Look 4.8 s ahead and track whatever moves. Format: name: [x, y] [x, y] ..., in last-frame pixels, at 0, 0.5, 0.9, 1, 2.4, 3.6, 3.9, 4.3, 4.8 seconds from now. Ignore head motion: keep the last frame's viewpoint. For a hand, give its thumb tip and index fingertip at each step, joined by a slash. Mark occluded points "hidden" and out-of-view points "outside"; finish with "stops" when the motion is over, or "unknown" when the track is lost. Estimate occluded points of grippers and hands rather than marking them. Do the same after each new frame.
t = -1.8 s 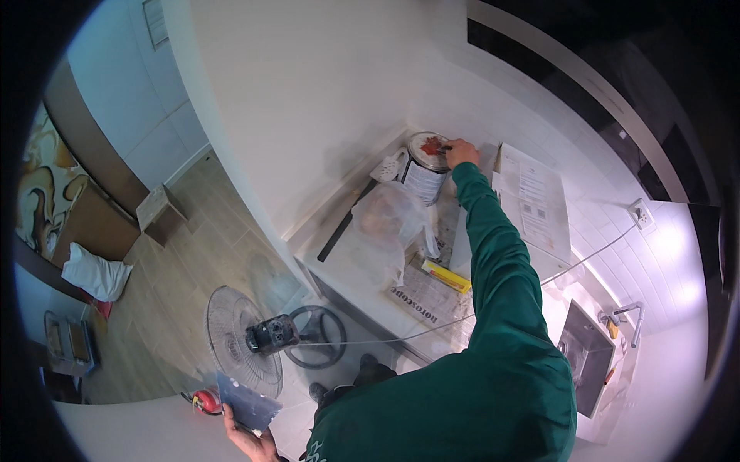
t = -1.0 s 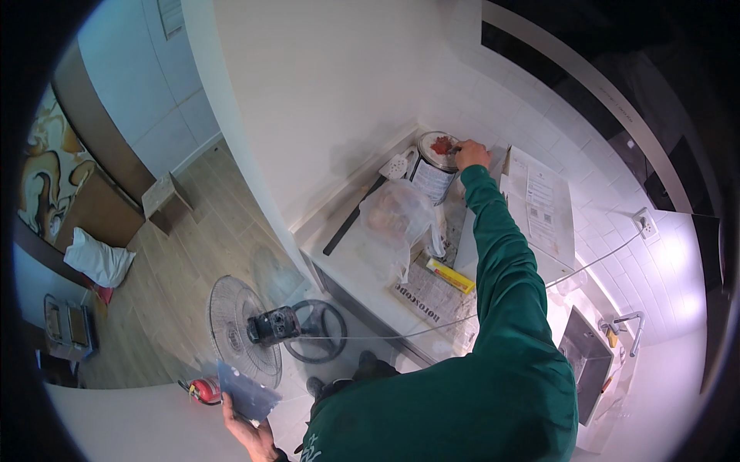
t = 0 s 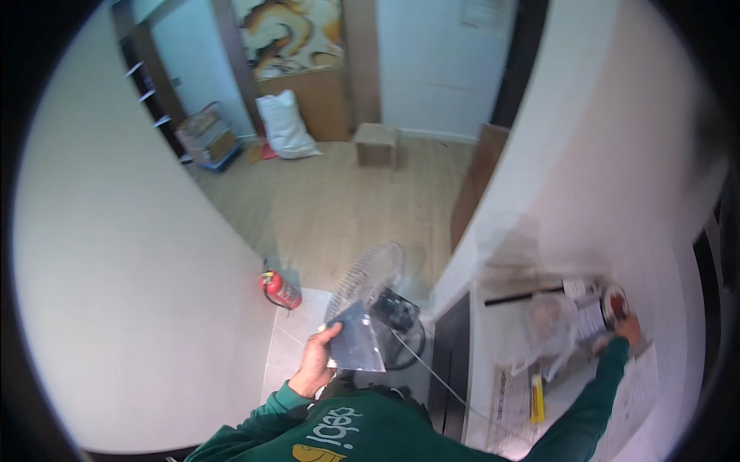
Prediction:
large blue steel scraper blade: [356, 341] [315, 342] [243, 289] [215, 275] [186, 144] [197, 93] [183, 93] [177, 87] [156, 102]
small steel scraper blade: [620, 315] [579, 336] [320, 332] [271, 311] [205, 144] [215, 89] [200, 84] [188, 80] [171, 96]
left hand: [339, 324]/[350, 324] [303, 340]/[302, 322] [236, 296]/[238, 287] [210, 281]/[211, 273] [186, 148]/[186, 146] [195, 92]/[195, 93] [180, 93]/[180, 94] [177, 86]/[176, 87] [156, 102]/[155, 103]
right hand: [623, 319]/[628, 317] [583, 346]/[586, 329] [330, 331]/[326, 317] [276, 308]/[272, 295] [209, 152]/[203, 143] [220, 89]/[213, 88] [206, 84]/[202, 82] [193, 80]/[188, 79] [176, 96]/[171, 96]

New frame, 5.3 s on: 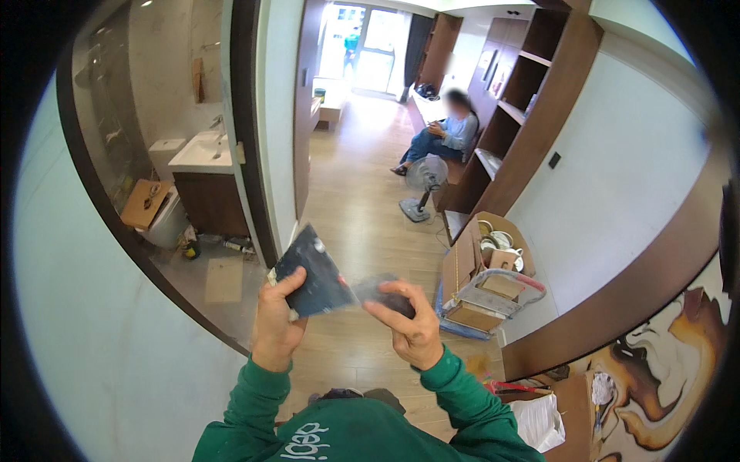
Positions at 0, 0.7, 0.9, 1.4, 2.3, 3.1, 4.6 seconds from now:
large blue steel scraper blade: [310, 275] [292, 163] [298, 154] [292, 147] [299, 144] [309, 144] [261, 141]
small steel scraper blade: [382, 296] [332, 157] [333, 149] [324, 143] [324, 142] [336, 144] [290, 136]
left hand: [299, 267]/[308, 258] [289, 165]/[286, 164] [299, 157]/[293, 157] [296, 150]/[290, 149] [302, 146]/[296, 146] [304, 141]/[302, 141] [263, 138]/[258, 139]
right hand: [391, 320]/[365, 304] [346, 176]/[333, 157] [345, 167]/[332, 148] [332, 162]/[321, 144] [336, 159]/[325, 140] [348, 157]/[340, 146] [307, 144]/[294, 137]

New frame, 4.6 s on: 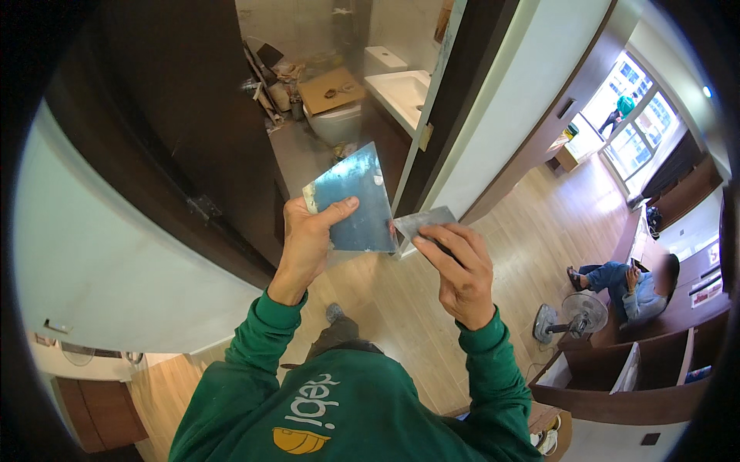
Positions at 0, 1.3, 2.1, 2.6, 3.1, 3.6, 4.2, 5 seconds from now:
large blue steel scraper blade: [353, 202] [298, 123] [282, 50] [271, 36] [263, 29] [269, 28] [308, 31] [321, 34]
small steel scraper blade: [424, 226] [380, 126] [322, 59] [284, 50] [255, 58] [269, 58] [284, 59] [279, 62]
dark brown door with lever handle: [185, 110] [185, 110] [185, 110] [185, 110] [185, 110] [262, 14] [289, 17] [302, 23]
left hand: [354, 202]/[355, 191] [289, 119]/[291, 121] [280, 49]/[281, 49] [271, 36]/[270, 37] [263, 28]/[262, 30] [270, 28]/[266, 30] [308, 29]/[309, 32] [322, 31]/[324, 35]
right hand: [444, 264]/[423, 241] [384, 128]/[378, 121] [326, 57]/[325, 55] [287, 48]/[283, 48] [256, 58]/[248, 61] [269, 58]/[263, 59] [283, 59]/[282, 63] [290, 67]/[294, 65]

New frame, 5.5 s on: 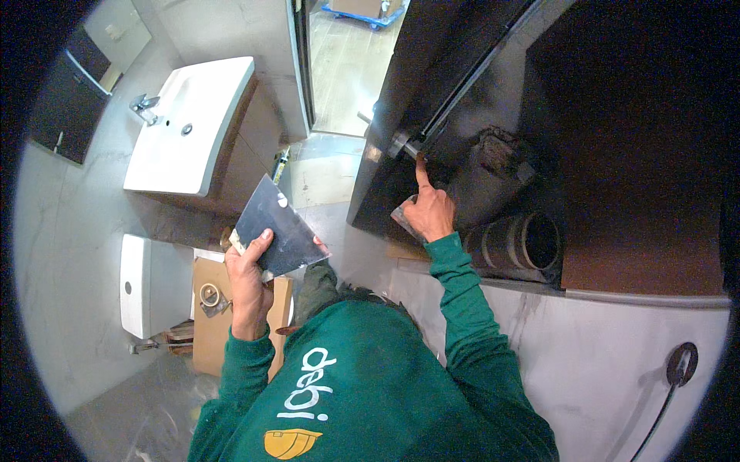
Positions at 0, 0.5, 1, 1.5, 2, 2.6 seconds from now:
large blue steel scraper blade: [277, 231] [300, 251] [319, 249] [356, 205] [366, 186] [358, 186]
small steel scraper blade: [405, 216] [419, 241] [430, 262] [449, 266] [443, 240] [431, 246]
dark brown door with lever handle: [434, 69] [495, 100] [530, 121] stops
left hand: [267, 231]/[268, 221] [291, 251]/[290, 240] [311, 246]/[310, 234] [350, 212]/[351, 196] [367, 190]/[371, 178] [353, 186]/[354, 177]
right hand: [412, 203]/[424, 153] [425, 215]/[438, 179] [440, 250]/[447, 229] [455, 273]/[458, 258] [447, 277]/[432, 249] [432, 282]/[428, 256]

